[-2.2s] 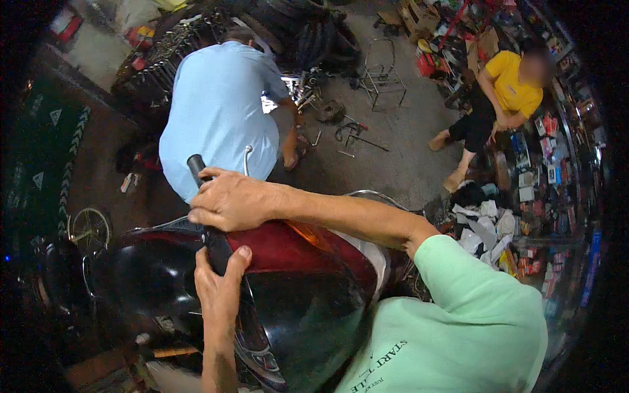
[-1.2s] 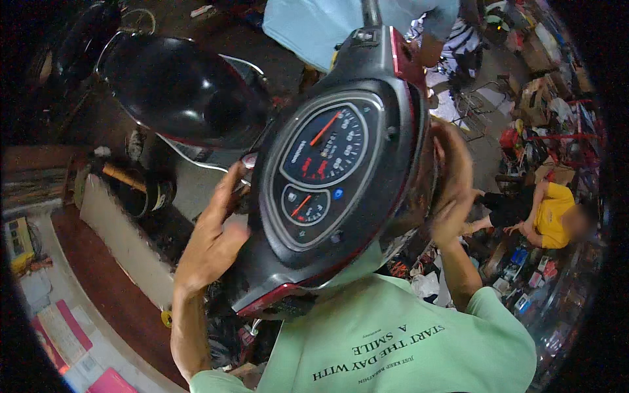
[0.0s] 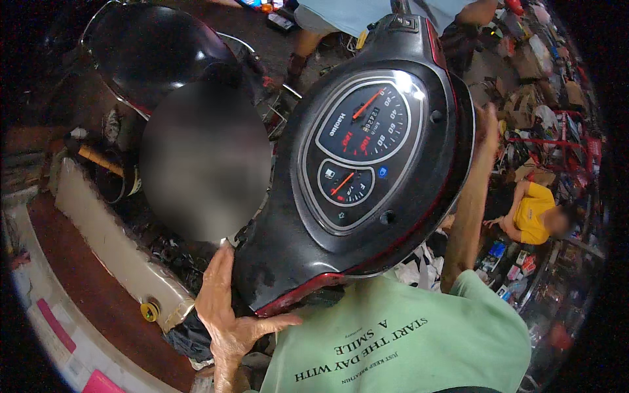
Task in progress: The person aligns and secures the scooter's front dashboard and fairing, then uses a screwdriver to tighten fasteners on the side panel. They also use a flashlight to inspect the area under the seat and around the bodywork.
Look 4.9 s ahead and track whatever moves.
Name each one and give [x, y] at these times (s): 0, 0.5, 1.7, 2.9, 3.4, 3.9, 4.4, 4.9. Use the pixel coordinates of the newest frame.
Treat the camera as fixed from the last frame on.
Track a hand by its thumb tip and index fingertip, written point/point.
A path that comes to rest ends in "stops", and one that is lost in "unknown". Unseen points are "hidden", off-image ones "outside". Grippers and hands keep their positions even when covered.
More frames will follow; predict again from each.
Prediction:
scooter dashboard with red and black fairing: [362, 167] [362, 170] [367, 171] [389, 137] [395, 123] [454, 177] [332, 145] [332, 159]
left hand: [302, 323]/[229, 250] [294, 316]/[233, 247] [285, 293]/[235, 201] [271, 232]/[243, 182] [301, 184]/[292, 143] [356, 146]/[353, 124] [319, 32]/[304, 24] [390, 56]/[355, 33]
right hand: [493, 110]/[471, 101] [312, 312]/[295, 278] [317, 286]/[352, 251] [291, 276]/[299, 256] [290, 277]/[297, 257] [359, 276]/[370, 246] [404, 44]/[397, 44] [374, 5]/[362, 3]

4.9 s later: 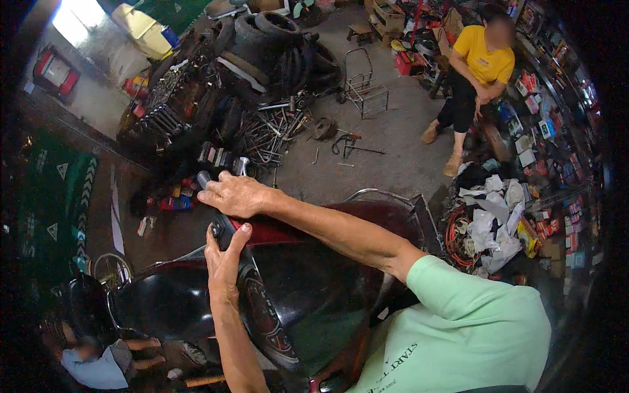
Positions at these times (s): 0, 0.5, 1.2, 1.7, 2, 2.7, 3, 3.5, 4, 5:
scooter dashboard with red and black fairing: [295, 300] [304, 298] [294, 286] [297, 285] [309, 284] [322, 272] [327, 272] [320, 284] [316, 283] [292, 286]
left hand: [244, 227]/[225, 224] [248, 230]/[231, 219] [259, 280]/[233, 251] [245, 295]/[234, 279] [283, 363]/[292, 345] [297, 356]/[311, 333] [299, 352]/[305, 338] [298, 353]/[302, 331] [300, 364]/[292, 338] [210, 239]/[226, 237]
right hand: [207, 203]/[207, 199] [215, 201]/[227, 195] [334, 298]/[289, 235] [340, 260]/[324, 219] [370, 246]/[353, 254] [317, 168]/[300, 169] [321, 169]/[305, 171] [371, 234]/[357, 233] [384, 280]/[366, 278] [261, 187]/[262, 207]

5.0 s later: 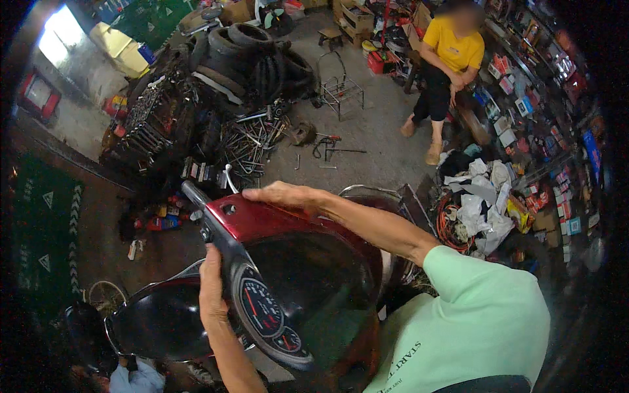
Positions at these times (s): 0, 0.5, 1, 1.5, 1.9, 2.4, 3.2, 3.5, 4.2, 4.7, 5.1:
scooter dashboard with red and black fairing: [290, 290] [288, 297] [288, 296] [292, 290] [301, 301] [296, 321] [281, 363] [277, 380] [312, 350] [305, 308] [304, 316]
left hand: [201, 249]/[217, 247] [203, 249]/[218, 240] [229, 235]/[210, 226] [254, 355]/[233, 339] [371, 385]/[287, 382] [369, 380]/[301, 382] [379, 377]/[312, 379] [368, 371]/[304, 378] [357, 367]/[293, 370] outside outside/[299, 389]
right hand: [246, 191]/[249, 212] [200, 208]/[214, 184] [175, 233]/[192, 228] [304, 164]/[293, 169] [377, 345]/[360, 332] [360, 376]/[337, 373] [367, 382]/[339, 381] [363, 374]/[331, 375] [372, 292]/[354, 298] [389, 290]/[384, 291] [323, 386]/[317, 382]

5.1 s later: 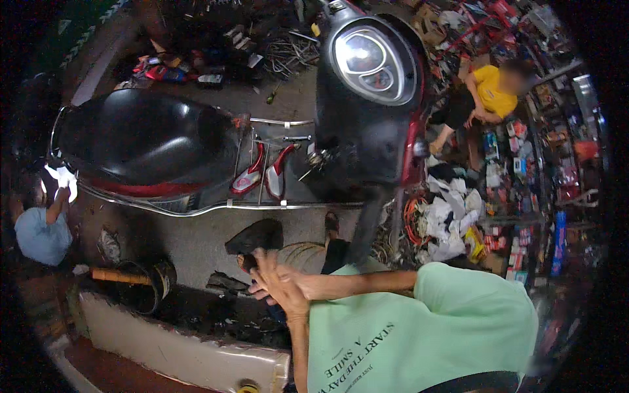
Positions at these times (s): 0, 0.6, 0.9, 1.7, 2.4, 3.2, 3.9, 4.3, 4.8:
black flashlight: hidden hidden hidden hidden [212, 330] [184, 336] [240, 292] [249, 283] [242, 257]
left hand: [271, 275]/[247, 261] [242, 323]/[243, 324] [250, 319]/[251, 318] [233, 325]/[233, 323] [221, 334]/[217, 321] [184, 340]/[193, 327] [230, 289]/[241, 282] [242, 280]/[250, 276] [243, 252]/[245, 257]
right hand: [273, 273]/[263, 270] [238, 268]/[242, 278] [258, 266]/[270, 263] [276, 303]/[285, 299] [280, 288]/[290, 284] [277, 291]/[287, 288] [296, 275]/[300, 270] [276, 246]/[283, 242] [265, 162]/[272, 162]

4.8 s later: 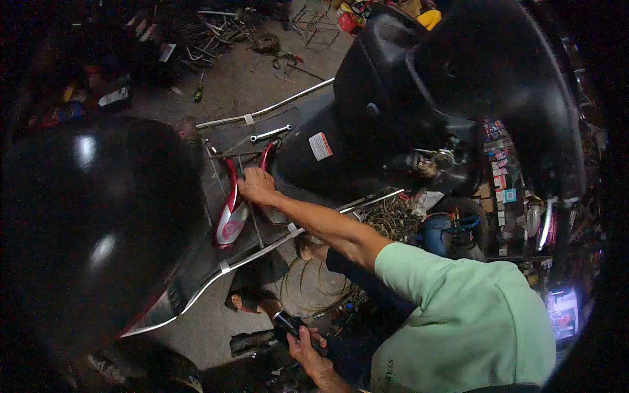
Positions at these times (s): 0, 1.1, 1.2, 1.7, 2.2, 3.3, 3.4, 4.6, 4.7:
black flashlight: [298, 331] [265, 282] [269, 285] [248, 309] [234, 275] [234, 289] [233, 290] [226, 275] [227, 274]
metal T-handle wrench: [252, 208] [283, 266] [283, 276] [236, 286] [219, 245] [216, 257] [214, 257] [205, 245] [206, 244]
red and silver mirror with pink sticker: [231, 218] [231, 218] [231, 218] [231, 218] [231, 218] [237, 223] [236, 224] [223, 237] [223, 237]
red and silver mirror: [267, 162] [267, 162] [267, 162] [274, 186] [293, 185] [280, 193] stops
left hand: [299, 327]/[298, 327] [292, 276]/[264, 279] [291, 279]/[267, 282] [263, 305]/[248, 308] [245, 274]/[233, 276] [248, 287]/[224, 287] [248, 289]/[223, 288] [237, 270]/[223, 273] [239, 265]/[226, 270]
right hand: [239, 184]/[246, 180] [263, 249]/[261, 245] [263, 229]/[265, 225] [259, 178]/[273, 175] [281, 187]/[291, 185] [229, 187]/[241, 186] [230, 188]/[241, 186] [252, 173]/[249, 164] [251, 172]/[250, 165]

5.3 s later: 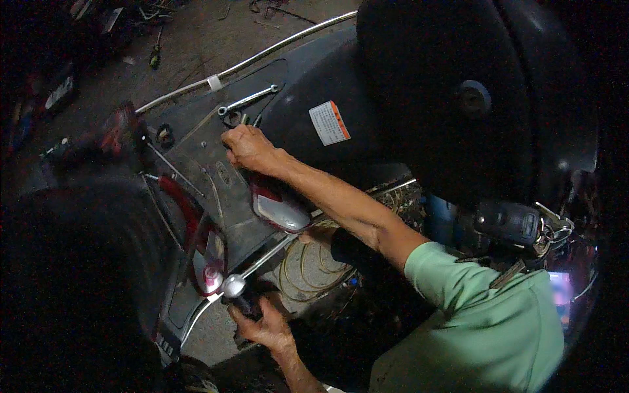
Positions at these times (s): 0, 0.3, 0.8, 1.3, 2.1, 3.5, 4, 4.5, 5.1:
black flashlight: [243, 298] [249, 252] [218, 217] [222, 226] [252, 294] [253, 297] [252, 285] [252, 287] [252, 280]
metal T-handle wrench: [201, 257] [214, 216] [183, 195] [196, 188] [219, 216] stops
red and silver mirror: [277, 203] [277, 203] [277, 203] [277, 203] [277, 203] [277, 203] [277, 203] [272, 200] [291, 213]
left hand: [255, 295]/[231, 293] [262, 259]/[243, 252] [237, 228]/[219, 227] [239, 240]/[217, 235] [250, 295]/[246, 288] [255, 291]/[236, 292] [264, 285]/[248, 284] [263, 287]/[250, 286] [264, 280]/[247, 281]
right hand: [232, 149]/[232, 144] [229, 159]/[224, 154] [229, 157]/[228, 157] [235, 149]/[232, 147] [218, 182]/[221, 172] [237, 164]/[231, 170] [216, 168]/[223, 165] [238, 170]/[259, 164] [267, 179]/[282, 183]

